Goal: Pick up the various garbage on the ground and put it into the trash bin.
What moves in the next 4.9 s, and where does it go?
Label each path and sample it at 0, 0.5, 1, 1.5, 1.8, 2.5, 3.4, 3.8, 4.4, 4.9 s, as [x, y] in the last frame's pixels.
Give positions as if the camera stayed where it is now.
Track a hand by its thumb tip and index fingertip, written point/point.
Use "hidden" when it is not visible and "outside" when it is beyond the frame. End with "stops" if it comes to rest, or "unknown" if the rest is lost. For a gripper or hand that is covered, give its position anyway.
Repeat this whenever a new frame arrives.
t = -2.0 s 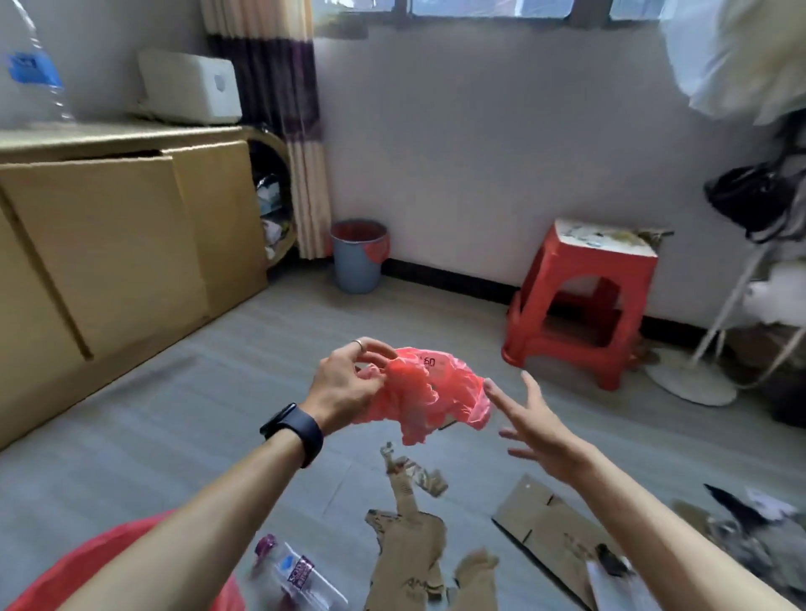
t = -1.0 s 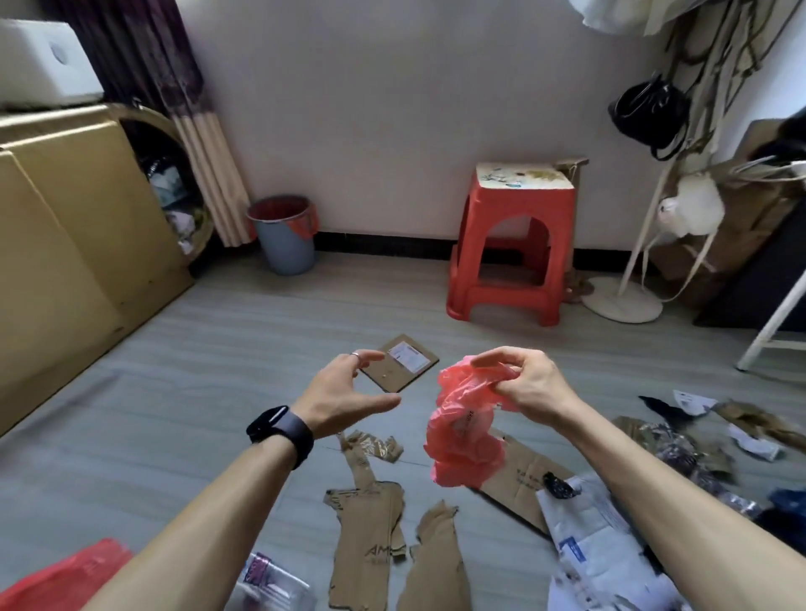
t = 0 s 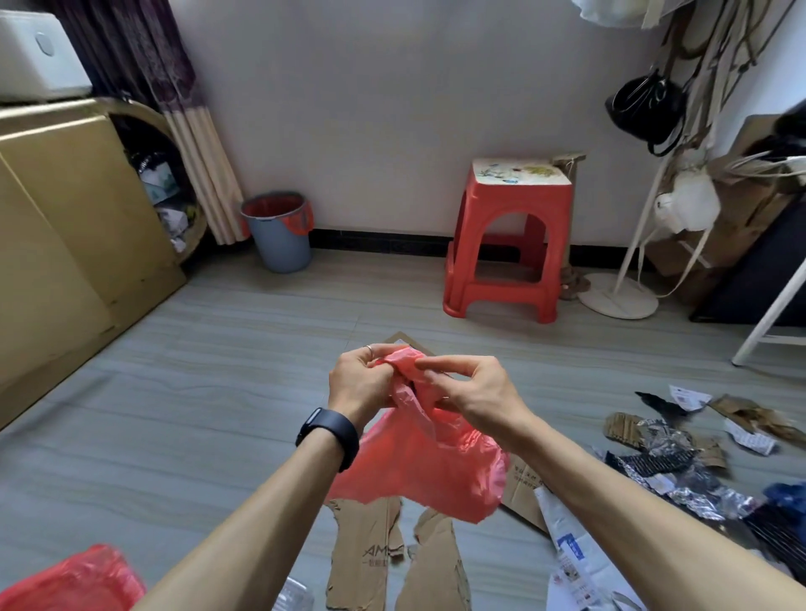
pink plastic bag: [422, 447] [427, 442] [413, 406] [392, 448] [394, 428] [383, 406] [376, 395] [377, 395] [373, 372] [303, 395]
left hand: [406, 368]/[410, 352] [396, 380]/[408, 360] [421, 372]/[432, 362] [399, 400]/[400, 365] [391, 379]/[396, 349] [387, 387]/[391, 349] [362, 389]/[384, 350] [387, 403]/[394, 352] [388, 397]/[383, 361] [321, 416]/[312, 372]
right hand: [414, 370]/[413, 361] [411, 397]/[419, 351] [429, 385]/[428, 370] [420, 387]/[401, 360] [394, 364]/[390, 359] [400, 392]/[393, 369] [388, 381]/[386, 366] [395, 395]/[383, 367] [379, 387]/[385, 361] [321, 412]/[318, 390]

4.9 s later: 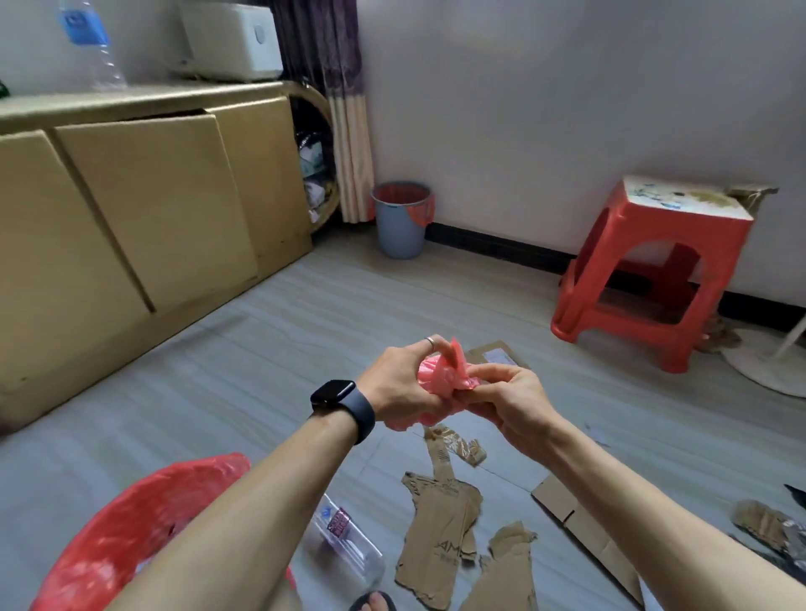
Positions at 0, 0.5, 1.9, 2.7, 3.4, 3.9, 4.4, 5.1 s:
pink plastic bag: [443, 380] [157, 487] [202, 564] hidden hidden hidden hidden hidden
small printed paper scrap: hidden hidden hidden outside outside outside [655, 580] [626, 551]
left hand: [461, 405]/[456, 360] [182, 518]/[178, 468] [233, 571]/[211, 542] [582, 413]/[582, 405] outside outside [673, 594]/[668, 589] [644, 542]/[645, 532]
right hand: [456, 400]/[454, 379] [261, 498]/[278, 463] [234, 543]/[246, 480] [725, 484]/[719, 446] outside outside outside outside

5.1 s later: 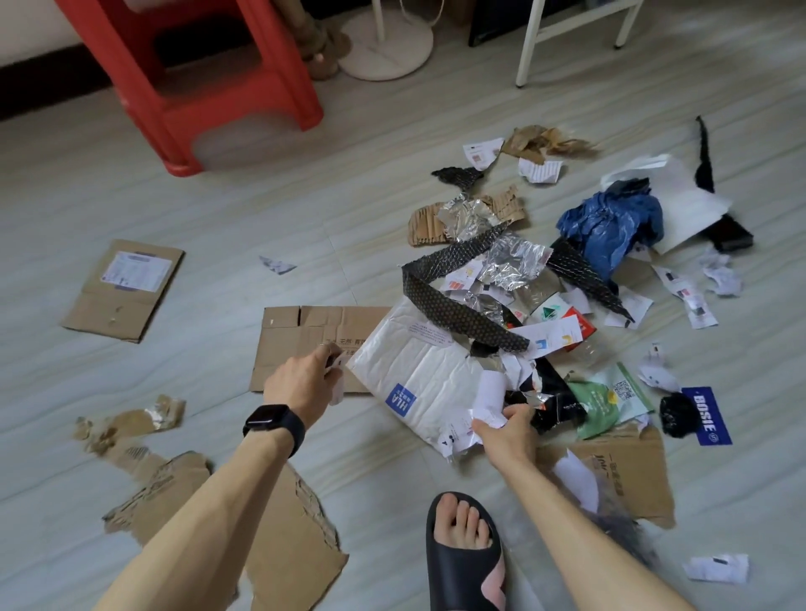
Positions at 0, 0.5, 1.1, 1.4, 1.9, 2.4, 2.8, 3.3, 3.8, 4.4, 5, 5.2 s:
bunch of white paper scraps: [485, 406] [242, 373] hidden outside hidden hidden hidden hidden hidden hidden hidden hidden
small printed paper scrap: [335, 378] [70, 452] outside outside hidden hidden hidden hidden hidden hidden hidden hidden
crumpled white paper scrap: hidden hidden hidden hidden [343, 406] [343, 406] [343, 406] [358, 446] [263, 392] outside hidden hidden
black noodle packet: [552, 398] [552, 398] [552, 398] [552, 398] [552, 398] [552, 398] [552, 398] [528, 385] [458, 385] outside hidden outside
left hand: [335, 363]/[336, 349] [48, 448]/[56, 440] outside outside outside [369, 449]/[373, 428] [359, 439]/[354, 406] [342, 456]/[352, 436] [252, 413]/[249, 405] outside outside unknown
right hand: [473, 423]/[499, 417] [263, 369]/[271, 349] outside outside outside [516, 396]/[507, 383] [542, 439]/[552, 414] [535, 420]/[527, 373] [468, 373]/[455, 352] outside outside outside

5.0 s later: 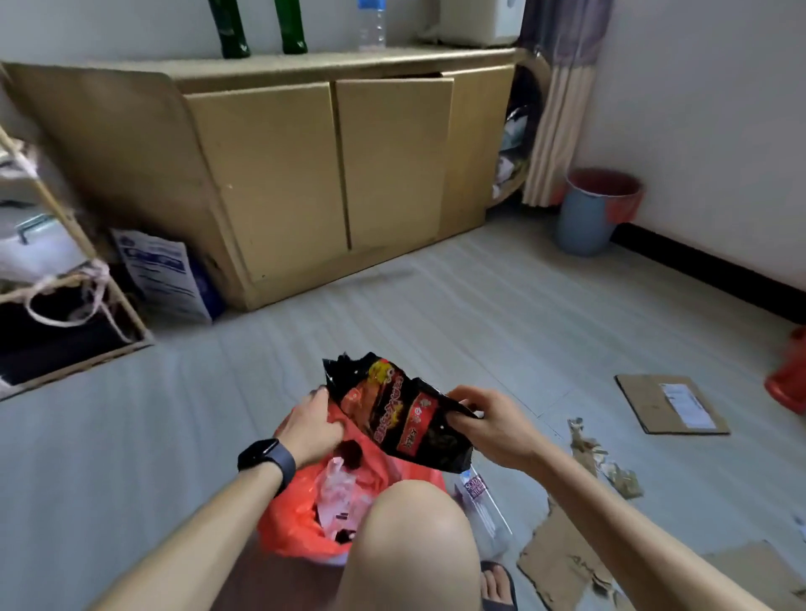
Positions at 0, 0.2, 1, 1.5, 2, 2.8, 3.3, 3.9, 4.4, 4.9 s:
black noodle packet: [397, 412] [397, 399] [359, 459] [346, 481] [346, 475] hidden hidden hidden hidden hidden
left hand: [342, 420]/[331, 411] [339, 388]/[316, 361] [362, 479]/[383, 447] [386, 494]/[372, 468] [387, 482]/[373, 464] outside outside outside outside outside
right hand: [454, 415]/[440, 412] [449, 411]/[441, 408] [425, 457]/[445, 427] [420, 464]/[424, 451] [419, 457]/[424, 448] outside outside outside outside outside

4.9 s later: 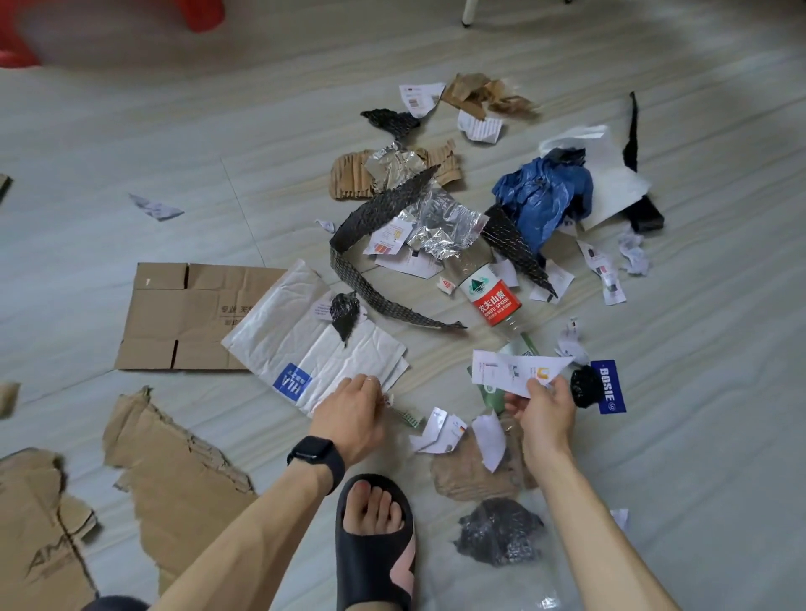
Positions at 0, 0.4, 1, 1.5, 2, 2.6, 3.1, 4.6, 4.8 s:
small green wrapper strip: [405, 417] [376, 432] [158, 383] hidden hidden hidden hidden hidden hidden
long white paper label: [516, 372] [436, 436] [375, 297] hidden outside outside stops
left hand: [383, 402]/[377, 401] [351, 404]/[345, 409] [105, 370]/[100, 373] unknown
right hand: [531, 383]/[527, 375] [444, 423]/[457, 428] [384, 313]/[386, 311] unknown

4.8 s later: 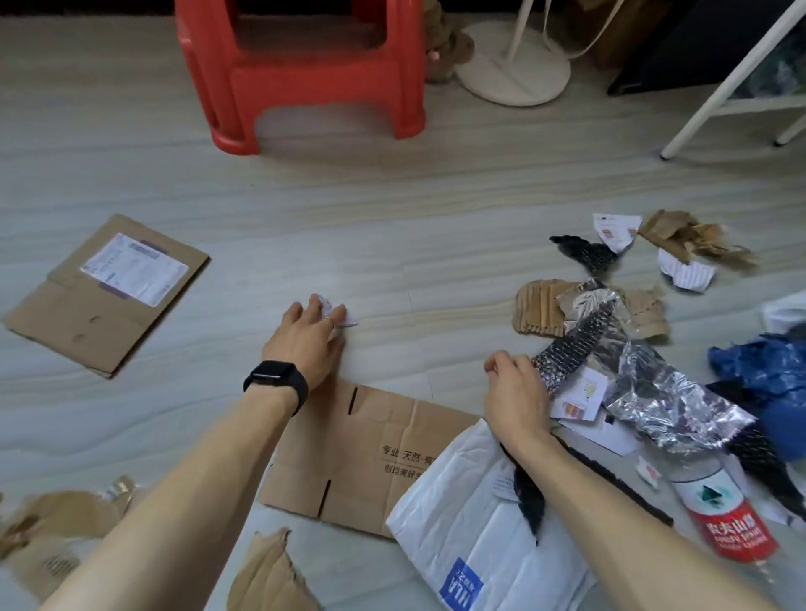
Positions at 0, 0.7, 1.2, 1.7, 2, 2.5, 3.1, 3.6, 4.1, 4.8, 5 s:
tiny torn white paper scrap: [332, 315] [205, 441] hidden hidden hidden hidden hidden hidden hidden hidden hidden
black bubble wrap strip: [563, 357] [563, 357] [563, 357] [563, 357] [563, 357] [563, 357] [563, 357] [563, 357] [563, 357] [551, 434] [556, 458]
green and white packet: outside outside outside outside outside outside outside outside outside [685, 605] [696, 597]
left hand: [339, 333]/[341, 310] [200, 440]/[202, 410] unknown
right hand: [501, 377]/[491, 365] [389, 387]/[384, 377] unknown

